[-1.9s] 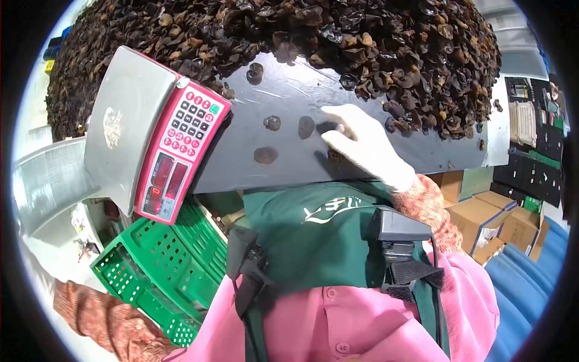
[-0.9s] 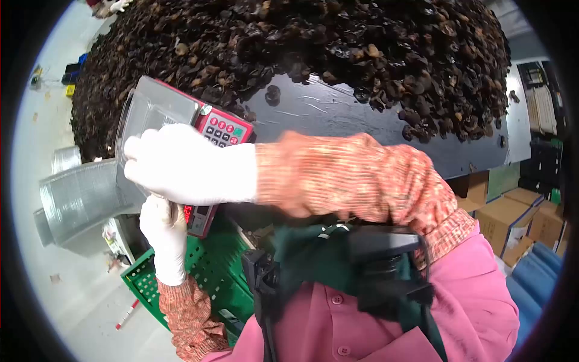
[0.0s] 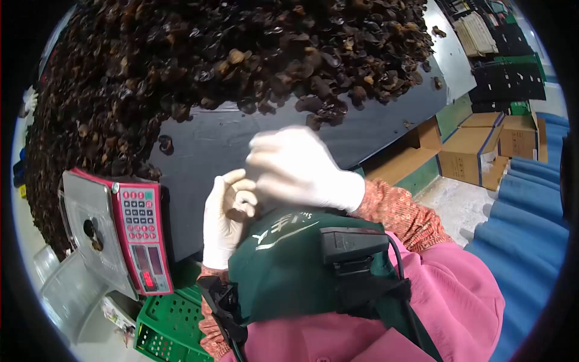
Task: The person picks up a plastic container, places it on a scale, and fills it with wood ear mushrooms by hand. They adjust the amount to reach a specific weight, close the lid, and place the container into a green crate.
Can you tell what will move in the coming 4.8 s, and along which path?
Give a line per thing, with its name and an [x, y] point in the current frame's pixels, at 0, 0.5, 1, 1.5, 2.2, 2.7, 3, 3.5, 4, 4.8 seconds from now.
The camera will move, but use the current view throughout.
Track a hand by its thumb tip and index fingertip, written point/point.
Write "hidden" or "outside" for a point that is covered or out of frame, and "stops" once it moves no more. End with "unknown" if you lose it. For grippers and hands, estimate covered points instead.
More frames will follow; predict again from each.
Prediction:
left hand: [221, 179]/[241, 174] [264, 188]/[224, 152] [234, 192]/[219, 176] [243, 190]/[238, 174] [227, 187]/[221, 180] [233, 190]/[227, 179] [246, 194]/[210, 168] [241, 191]/[229, 174] [238, 201]/[232, 190] [224, 203]/[206, 186]
right hand: [261, 182]/[257, 162] [270, 170]/[266, 162] [280, 145]/[282, 135] [291, 155]/[279, 146] [296, 180]/[288, 174] [296, 132]/[289, 115] [244, 162]/[235, 154] [232, 126]/[218, 106] [307, 144]/[297, 127] [277, 157]/[267, 150]

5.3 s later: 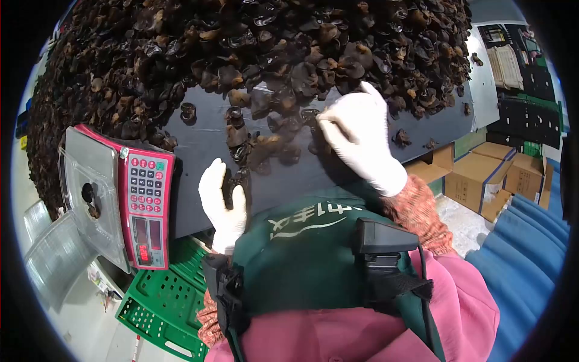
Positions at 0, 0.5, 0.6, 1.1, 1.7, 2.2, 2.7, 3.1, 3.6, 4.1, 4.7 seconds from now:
left hand: [240, 186]/[222, 165] [238, 187]/[221, 164] [236, 187]/[220, 164] [233, 185]/[218, 163] [232, 185]/[219, 163] [236, 184]/[218, 163] [239, 185]/[219, 163] [267, 194]/[219, 157] [261, 191]/[208, 160] stops
right hand: [325, 125]/[326, 124] [306, 125]/[297, 119] [310, 123]/[303, 118] [426, 166]/[425, 151] [391, 129]/[393, 116] [409, 150]/[412, 125] [352, 132]/[355, 101] [267, 194]/[246, 171] [257, 179]/[237, 155] [312, 129]/[304, 109] [270, 128]/[258, 112]

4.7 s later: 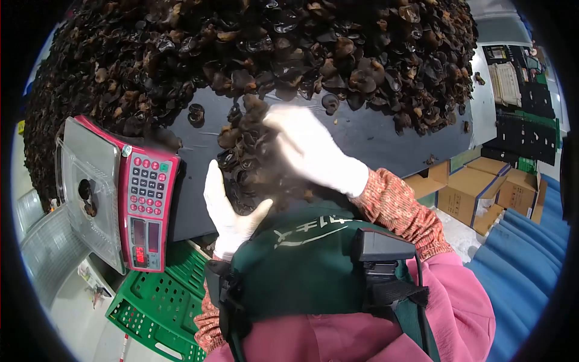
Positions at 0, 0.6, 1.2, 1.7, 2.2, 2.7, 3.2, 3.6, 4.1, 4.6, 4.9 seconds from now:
double handful of wood ear mushrooms: [255, 170] [255, 170] [255, 170] [255, 179] [262, 168] [218, 160] [92, 218] [93, 212] stops
left hand: [269, 199]/[215, 165] [265, 200]/[212, 163] [262, 199]/[211, 164] [269, 213]/[219, 169] [275, 189]/[232, 142] [223, 184]/[176, 140] [105, 241]/[64, 222] [92, 266]/[77, 260] [94, 270]/[81, 266] [86, 240]/[73, 240] [68, 250]/[68, 251]
right hand: [282, 138]/[271, 121] [245, 135]/[233, 122] [317, 107]/[294, 99] [280, 191]/[265, 131] [282, 174]/[263, 131] [222, 177]/[180, 147] [90, 214]/[72, 206] [169, 104]/[161, 100] [254, 150]/[232, 146] [292, 171]/[272, 155] [289, 148]/[280, 148]

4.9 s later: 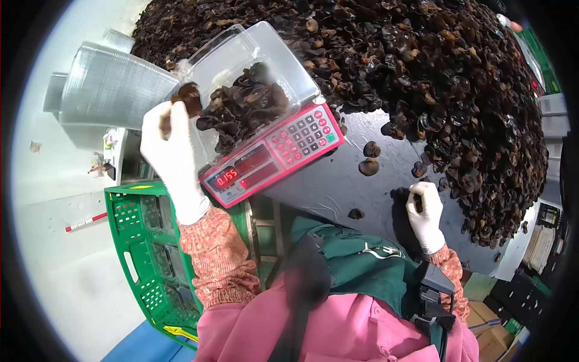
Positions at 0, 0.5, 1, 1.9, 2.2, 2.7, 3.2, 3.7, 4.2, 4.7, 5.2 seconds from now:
clear plastic clamshell container: [241, 93] [241, 93] [241, 93] [241, 93] [241, 93] [241, 93] [241, 93] [241, 93] [240, 96] [243, 106] [233, 104]
double handful of wood ear mushrooms: [246, 108] [246, 108] [246, 108] [246, 108] [246, 108] [246, 108] [246, 108] [246, 108] [237, 111] [235, 109] [201, 133]
single brown wood ear mushroom: [187, 98] [308, 209] hidden hidden hidden hidden hidden hidden hidden hidden hidden
left hand: [180, 104]/[174, 104] [302, 205]/[304, 198] [363, 212]/[373, 204] [354, 217]/[359, 201] [357, 200]/[359, 193] [373, 167]/[374, 159] [224, 127]/[208, 103] [176, 146]/[166, 128] [202, 162]/[221, 163] [209, 163]/[231, 168] [194, 204]/[204, 188]
right hand: [413, 194]/[414, 190] [214, 120]/[199, 100] [371, 215]/[371, 191] [430, 227]/[442, 215] [416, 220]/[422, 208] [402, 204]/[404, 191] [390, 167]/[392, 158] [223, 90]/[214, 68] [261, 14]/[252, 28] [289, 99]/[291, 103] [284, 119]/[282, 112]

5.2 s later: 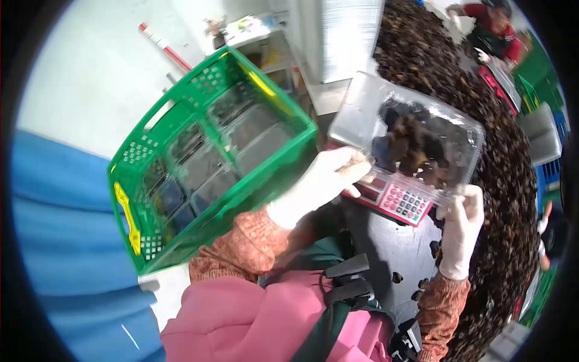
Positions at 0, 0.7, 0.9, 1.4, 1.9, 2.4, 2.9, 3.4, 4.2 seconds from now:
clear plastic clamshell container: [422, 148] [231, 141] [237, 131] hidden hidden hidden hidden hidden hidden
left hand: [367, 167]/[369, 164] [198, 109]/[202, 113] [215, 110]/[203, 109] outside [354, 8]/[350, 1] [398, 176]/[429, 164] [391, 290]/[431, 267] stops
right hand: [455, 194]/[457, 191] [418, 203]/[417, 183] [428, 219]/[428, 204] [453, 287]/[454, 277] [434, 318]/[437, 311] [418, 293]/[431, 287] [408, 307]/[420, 301] [398, 304]/[405, 302] [417, 318]/[419, 319]

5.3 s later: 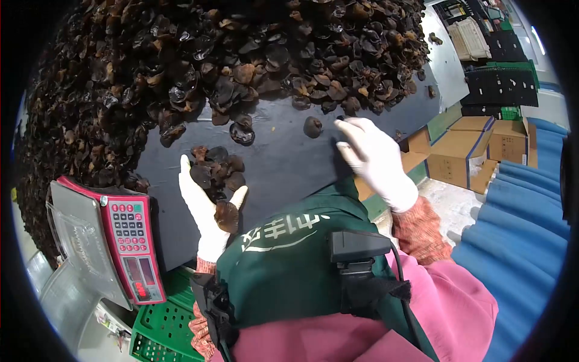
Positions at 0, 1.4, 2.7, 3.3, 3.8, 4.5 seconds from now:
small heap of wood ear mushrooms: [217, 172] [217, 172] [217, 172] [217, 172] [207, 181] [219, 192]
left hand: [237, 190]/[188, 157] [195, 205]/[183, 181] [186, 204]/[172, 184] [188, 206]/[173, 183] [187, 204]/[172, 185] [190, 209]/[168, 186]
right hand: [344, 142]/[343, 127] [289, 123]/[289, 118] [267, 105]/[255, 99] [261, 106]/[252, 99] [225, 166]/[206, 158] [222, 133]/[211, 119]

